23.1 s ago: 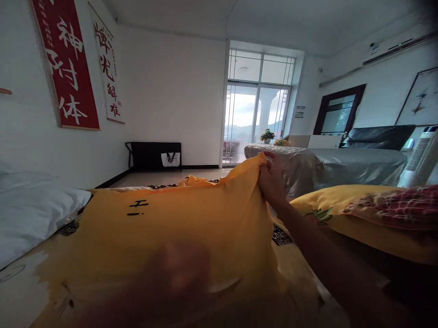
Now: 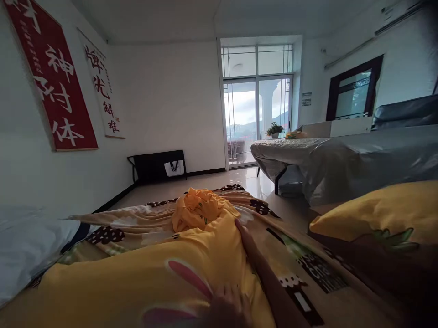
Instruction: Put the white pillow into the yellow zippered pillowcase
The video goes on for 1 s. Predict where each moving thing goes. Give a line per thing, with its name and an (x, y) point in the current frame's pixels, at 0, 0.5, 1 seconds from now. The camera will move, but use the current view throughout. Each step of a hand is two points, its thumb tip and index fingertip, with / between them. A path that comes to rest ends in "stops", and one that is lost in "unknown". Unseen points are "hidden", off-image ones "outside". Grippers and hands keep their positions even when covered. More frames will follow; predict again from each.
yellow pillowcase with rabbit print: (157, 282) (171, 275) (158, 278)
left hand: (239, 298)/(236, 300) (241, 293)/(237, 299) (185, 247)/(194, 241)
right hand: (236, 217)/(229, 222) (242, 211)/(243, 211) (207, 256)/(204, 235)

